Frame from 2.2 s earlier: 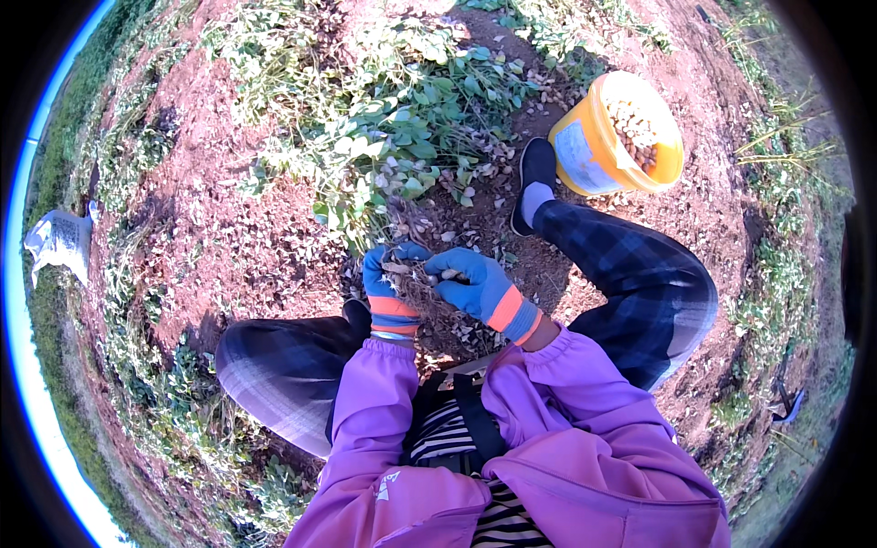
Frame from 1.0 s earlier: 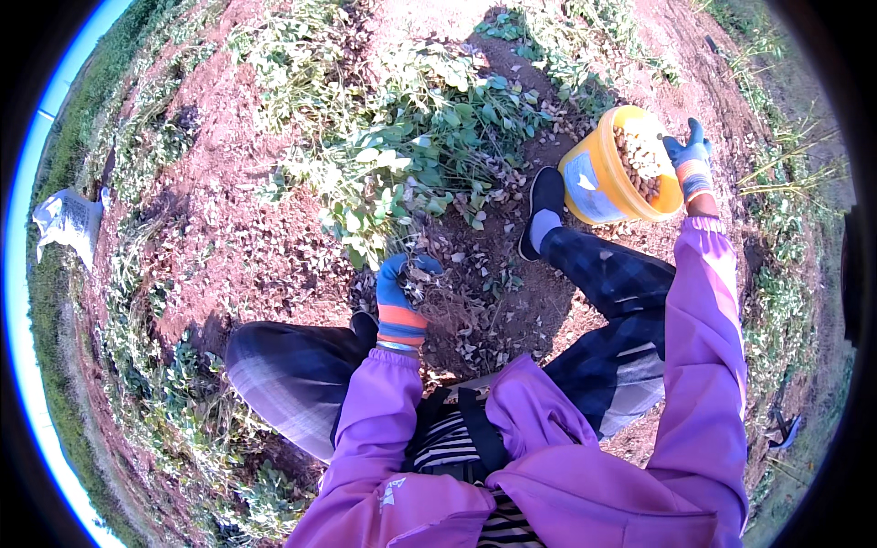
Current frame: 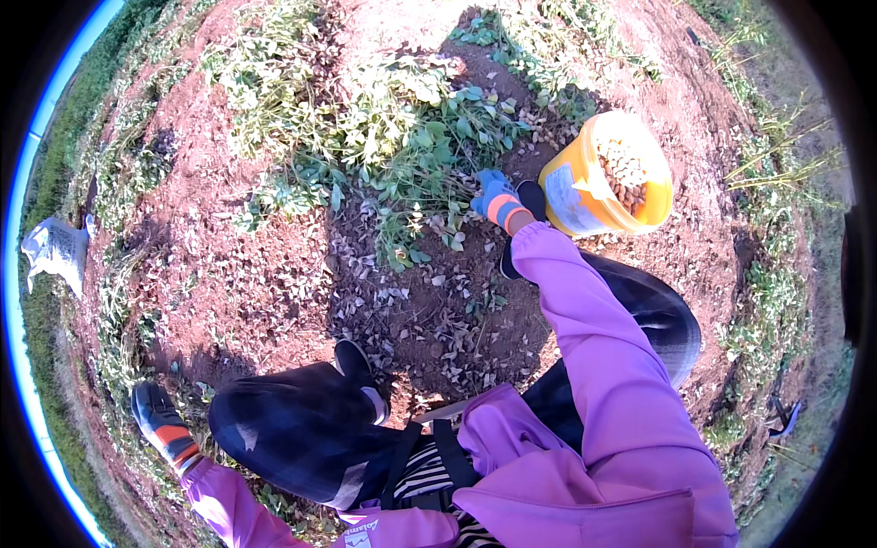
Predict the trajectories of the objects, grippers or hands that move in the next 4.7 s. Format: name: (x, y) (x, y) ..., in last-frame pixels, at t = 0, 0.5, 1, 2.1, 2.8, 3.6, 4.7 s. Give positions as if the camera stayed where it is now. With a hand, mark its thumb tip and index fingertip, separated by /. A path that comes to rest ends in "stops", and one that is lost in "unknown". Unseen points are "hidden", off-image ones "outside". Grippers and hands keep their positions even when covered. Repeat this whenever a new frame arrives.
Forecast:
leafy peanut plant: (403, 230) (403, 230) (386, 229) (375, 255) (378, 256) (390, 255) (390, 258)
left hand: (138, 397)/(136, 386) (332, 295)/(331, 276) (380, 304)/(379, 292) (410, 296)/(406, 286) (406, 293)/(406, 282) (413, 301)/(413, 285) (407, 297)/(415, 282)
right hand: (471, 202)/(477, 175) (442, 218)/(440, 211) (430, 232)/(432, 229) (392, 278)/(387, 273) (417, 315)/(416, 286) (422, 309)/(415, 300) (431, 294)/(437, 289)

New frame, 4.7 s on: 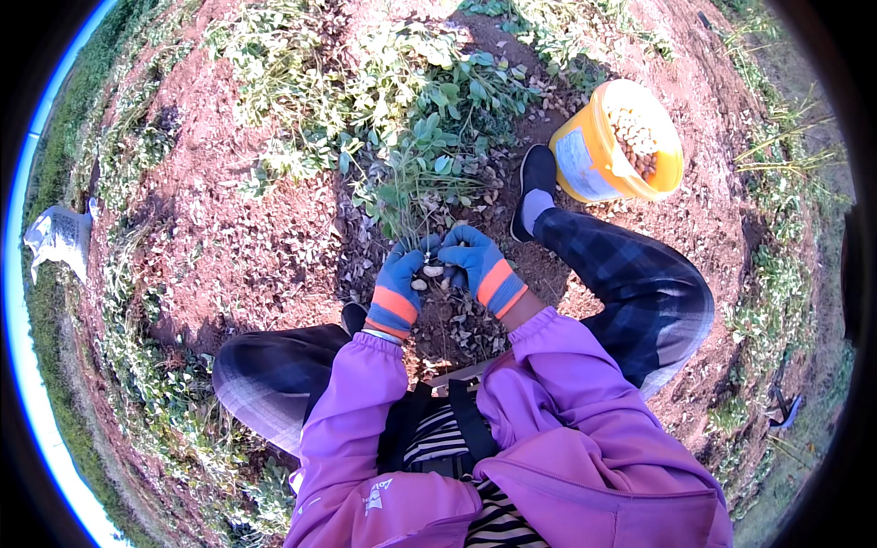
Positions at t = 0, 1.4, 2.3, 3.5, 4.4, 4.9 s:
leafy peanut plant: (403, 214) (388, 217) (388, 218) (386, 223) (386, 212) (378, 212)
left hand: (420, 253)/(427, 239) (415, 251)/(411, 241) (412, 250)/(400, 239) (395, 249)/(400, 253) (392, 244)/(398, 244) (380, 243)/(384, 249)
right hand: (443, 251)/(449, 247) (420, 285)/(417, 267) (422, 273)/(421, 262) (467, 235)/(469, 232) (431, 266)/(442, 257) (613, 107)/(628, 108)

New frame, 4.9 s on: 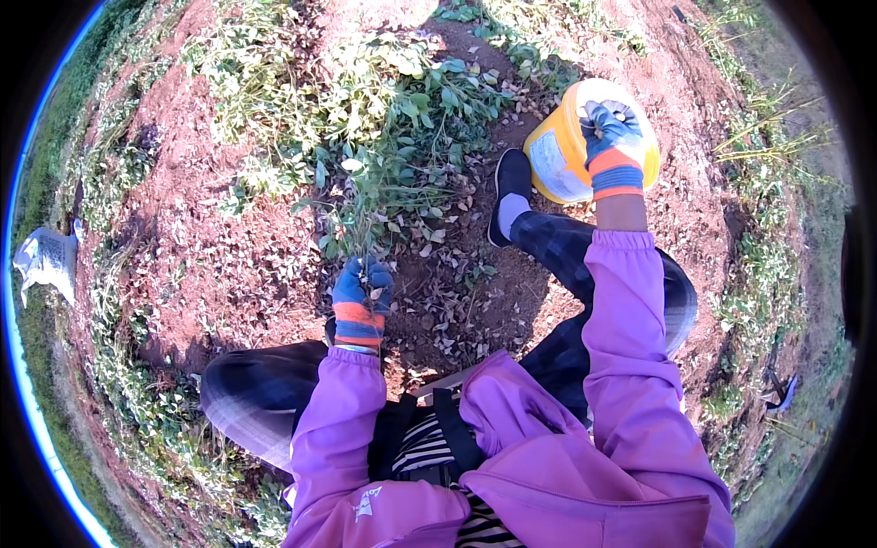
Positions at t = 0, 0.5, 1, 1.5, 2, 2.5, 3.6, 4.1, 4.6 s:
bushy peanut plant with pods: (407, 178) (407, 178) (407, 178) (400, 191) (368, 217) (367, 214) (366, 206) (379, 206) (368, 201)
left hand: (360, 255)/(364, 261) (355, 250)/(367, 256) (361, 254)/(377, 265) (383, 250)/(394, 259) (403, 263)/(404, 262) (398, 262)/(408, 259) (405, 258)/(411, 252) (397, 256)/(409, 247) (372, 255)/(392, 247)
right hand: (589, 108)/(604, 108) (491, 152)/(491, 138) (459, 205)/(459, 182) (451, 229)/(456, 210) (415, 278)/(428, 259) (432, 243)/(431, 239) (420, 265)/(421, 251) (441, 232)/(435, 242) (424, 261)/(416, 261)

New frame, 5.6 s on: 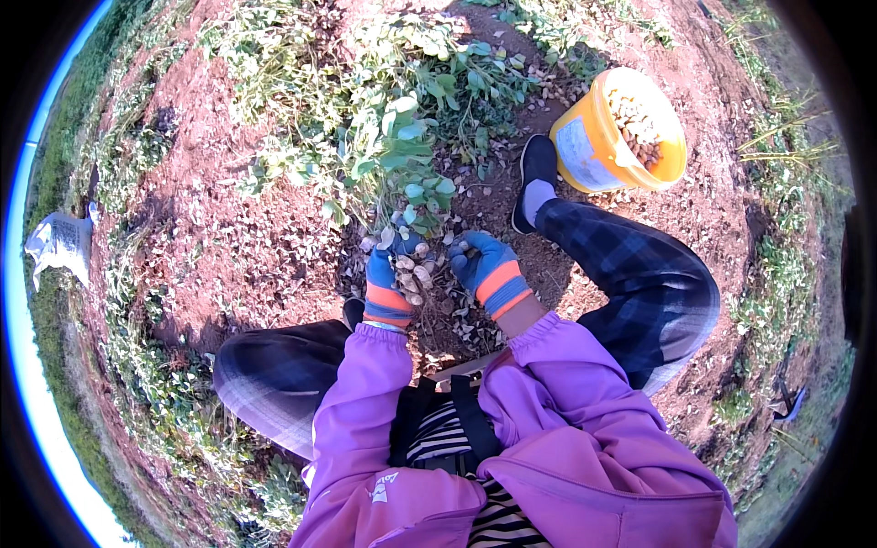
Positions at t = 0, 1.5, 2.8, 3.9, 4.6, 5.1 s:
bushy peanut plant with pods: (393, 178) (408, 180) (396, 182) (343, 200) (353, 174) (346, 186)
left hand: (386, 227)/(411, 224) (401, 234)/(416, 233) (399, 230)/(411, 233) (380, 236)/(386, 235) (388, 218)/(402, 222) (391, 232)/(405, 223)
right hand: (469, 232)/(469, 236) (441, 253)/(442, 258) (461, 232)/(460, 236) (432, 270)/(437, 259) (649, 100)/(662, 91) (441, 266)/(431, 250)

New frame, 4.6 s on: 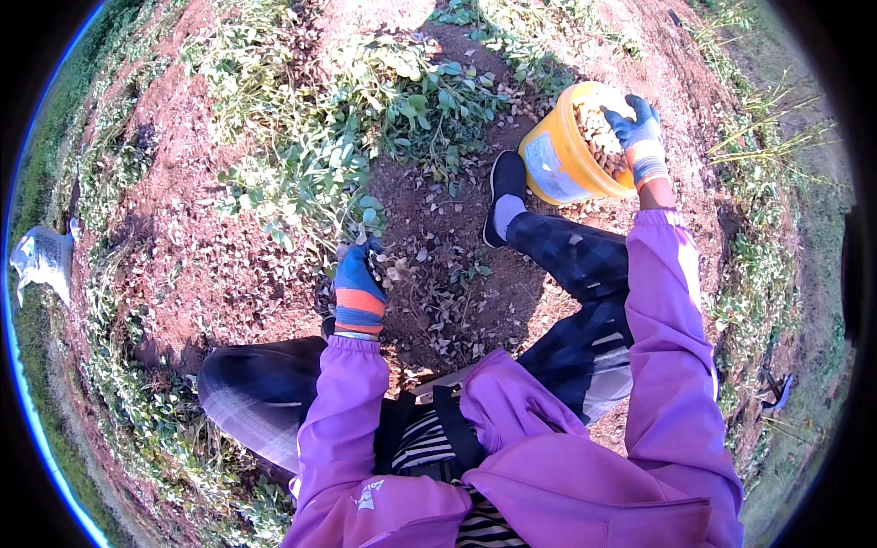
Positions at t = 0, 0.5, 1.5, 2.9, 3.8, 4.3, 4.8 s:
bushy peanut plant with pods: (326, 195) (320, 207) (335, 196) (312, 217) (76, 328) hidden hidden
left hand: (361, 237)/(374, 241) (364, 251)/(377, 242) (358, 247)/(371, 241) (333, 261)/(354, 261) (99, 319)/(112, 301) (130, 356)/(128, 352) (193, 275)/(190, 258)
right hand: (611, 111)/(625, 101) (413, 281)/(402, 266) (576, 123)/(580, 117) (384, 298)/(383, 281) (586, 101)/(592, 81) (381, 110)/(404, 82) (398, 154)/(393, 156)

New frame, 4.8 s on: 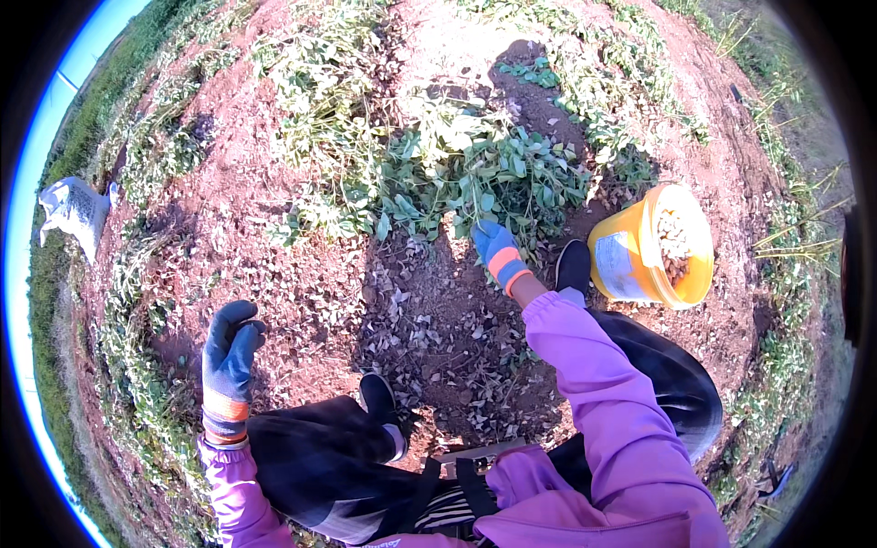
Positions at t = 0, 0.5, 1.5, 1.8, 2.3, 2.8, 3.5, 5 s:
small leafy peanut sprig: (477, 192) (434, 309) (402, 317) (402, 317) hidden hidden hidden hidden
peanut plant with pod cluster: hidden (405, 235) (405, 235) (371, 259) (374, 261) (382, 273) (386, 419) (433, 504)
left hand: (252, 329)/(249, 306) (331, 334)/(330, 311) (340, 347)/(340, 321) (365, 344)/(367, 315) (355, 347)/(356, 320) (351, 339)/(349, 312) (340, 298)/(337, 282) (408, 343)/(403, 303)
right hand: (479, 223)/(472, 222) (424, 376)/(427, 366) (389, 273)/(388, 262) (390, 246)/(401, 230) (375, 238)/(370, 243) (391, 243)/(393, 247) (392, 350)/(384, 327) (419, 344)/(411, 321)

